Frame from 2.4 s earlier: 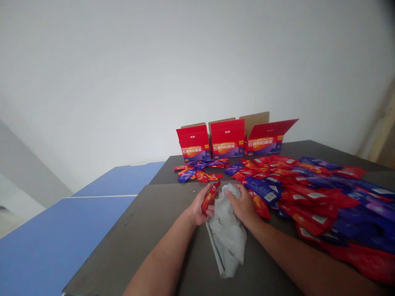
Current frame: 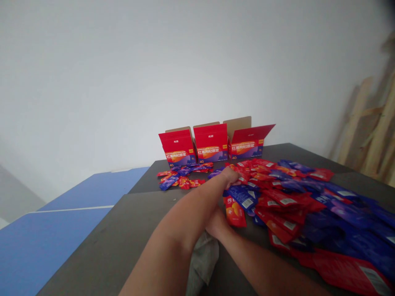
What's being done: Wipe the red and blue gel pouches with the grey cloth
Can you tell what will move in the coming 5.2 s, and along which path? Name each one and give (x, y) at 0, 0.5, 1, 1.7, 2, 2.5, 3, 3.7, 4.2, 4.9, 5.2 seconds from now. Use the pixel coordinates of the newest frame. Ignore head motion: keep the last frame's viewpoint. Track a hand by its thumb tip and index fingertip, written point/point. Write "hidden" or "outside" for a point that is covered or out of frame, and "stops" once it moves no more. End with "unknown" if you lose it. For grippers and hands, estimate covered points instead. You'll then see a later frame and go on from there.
grey cloth: (199, 248) (199, 247) (198, 246) (197, 247) (196, 248) (200, 248) (201, 255) (206, 237) (203, 257) (203, 246) (200, 264)
red gel pouch: (198, 183) (198, 182) (199, 182) (187, 193) (180, 199) (179, 204) (191, 207) (187, 208) (194, 213) (186, 209) (196, 206)

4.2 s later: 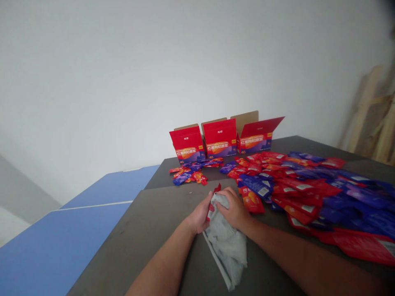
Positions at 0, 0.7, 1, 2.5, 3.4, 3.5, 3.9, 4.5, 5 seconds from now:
grey cloth: (226, 240) (225, 230) (225, 245) (227, 234) (225, 243) (226, 240) (232, 222) (226, 239) (229, 226)
red gel pouch: (214, 201) (206, 199) (214, 196) (211, 200) (210, 199) (212, 203) (212, 205) (209, 203) (207, 202)
left hand: (214, 194)/(227, 204) (204, 187)/(214, 193) (213, 193)/(221, 200) (217, 195)/(220, 192) (208, 190)/(222, 198) (211, 191)/(225, 200) (212, 192)/(226, 200) (216, 193)/(224, 195) (206, 190)/(217, 200)
right hand: (218, 203)/(216, 195) (220, 197)/(221, 190) (215, 210)/(213, 202) (220, 197)/(220, 192) (215, 211)/(211, 203) (217, 205)/(215, 197) (228, 186)/(231, 183) (219, 199)/(220, 193) (225, 189)/(228, 187)

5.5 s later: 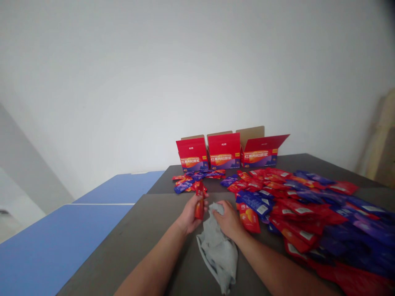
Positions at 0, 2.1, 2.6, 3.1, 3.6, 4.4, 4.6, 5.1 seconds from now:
grey cloth: (218, 247) (215, 242) (217, 255) (220, 255) (222, 247) (217, 263) (219, 253) (221, 246)
red gel pouch: (199, 186) hidden (197, 209) (205, 213) (204, 220) (206, 214) (206, 221) (203, 216)
right hand: (215, 210)/(215, 205) (214, 211)/(213, 206) (208, 222)/(206, 214) (213, 218)/(211, 211) (219, 206)/(222, 203) (208, 225)/(205, 217) (214, 211)/(216, 206) (218, 206)/(221, 202)

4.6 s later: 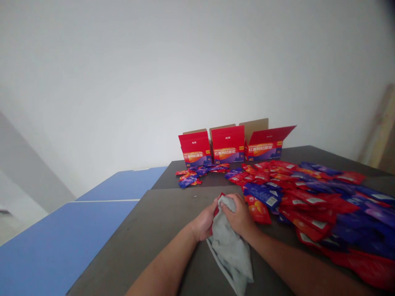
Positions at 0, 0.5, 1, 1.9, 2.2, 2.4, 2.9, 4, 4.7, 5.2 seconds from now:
grey cloth: (230, 244) (232, 237) (230, 245) (230, 245) (230, 249) (231, 240) (234, 233) (234, 236) (230, 252) (233, 238)
red gel pouch: (215, 214) (212, 209) (210, 206) (207, 202) (210, 203) (213, 209) (212, 213) (213, 218) stops
left hand: (219, 200)/(234, 210) (213, 197)/(226, 208) (219, 201)/(231, 208) (208, 194)/(210, 194) (212, 196)/(211, 191) (218, 202)/(218, 198) (216, 206)/(220, 200) (216, 196)/(233, 207) (215, 197)/(226, 208) (215, 198)/(220, 212)
right hand: (223, 204)/(224, 199) (226, 199)/(229, 195) (222, 204)/(224, 199) (221, 208)/(221, 201) (220, 217)/(215, 209) (223, 207)/(222, 200) (229, 194)/(233, 193) (229, 195)/(233, 193) (218, 217)/(216, 209) (227, 197)/(230, 194)

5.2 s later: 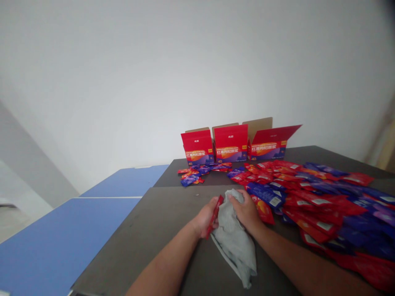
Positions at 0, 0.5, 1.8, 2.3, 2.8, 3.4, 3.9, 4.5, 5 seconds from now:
grey cloth: (235, 237) (232, 249) (227, 242) (228, 244) (229, 245) (224, 231) (224, 229) (229, 241) (229, 243)
red gel pouch: (214, 217) (215, 222) (233, 182) (291, 187) (277, 194) stops
red gel pouch: hidden hidden hidden hidden hidden hidden hidden (213, 189) (211, 199)
left hand: (218, 197)/(223, 211) (219, 198)/(224, 205) (240, 190)/(238, 176) (302, 195)/(301, 189) (254, 177)/(252, 176) (221, 174)/(221, 166) (223, 170)/(224, 170) (208, 206)/(208, 201) (205, 200)/(203, 190)
right hand: (230, 196)/(233, 193) (222, 212)/(221, 205) (220, 204)/(220, 194) unknown

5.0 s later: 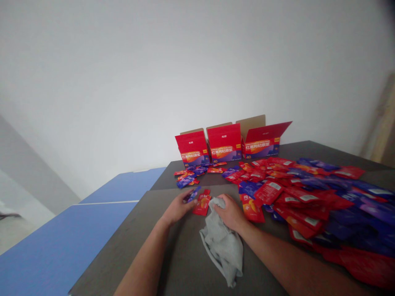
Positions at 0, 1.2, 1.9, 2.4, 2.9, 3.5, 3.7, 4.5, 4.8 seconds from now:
grey cloth: (222, 242) (230, 231) (224, 246) (227, 232) (223, 250) (227, 234) (226, 231) (226, 243) (230, 231)
blue gel pouch: (192, 195) (208, 214) (211, 210) (207, 208) (203, 200) (208, 218) (206, 207) (211, 215) (207, 213)
left hand: (197, 201)/(196, 191) (208, 202)/(216, 208) (215, 202)/(224, 207) (207, 201)/(213, 207) (201, 193)/(205, 189) (215, 207)/(219, 203) (206, 197)/(215, 199) (215, 202)/(225, 204) (209, 199)/(218, 208)
right hand: (215, 204)/(216, 201) (226, 191)/(230, 190) (216, 204)/(217, 199) (226, 191)/(230, 191) (211, 221)/(207, 212) (223, 195)/(226, 192) (223, 195)/(227, 191) (219, 200)/(222, 196) (226, 191)/(230, 191)

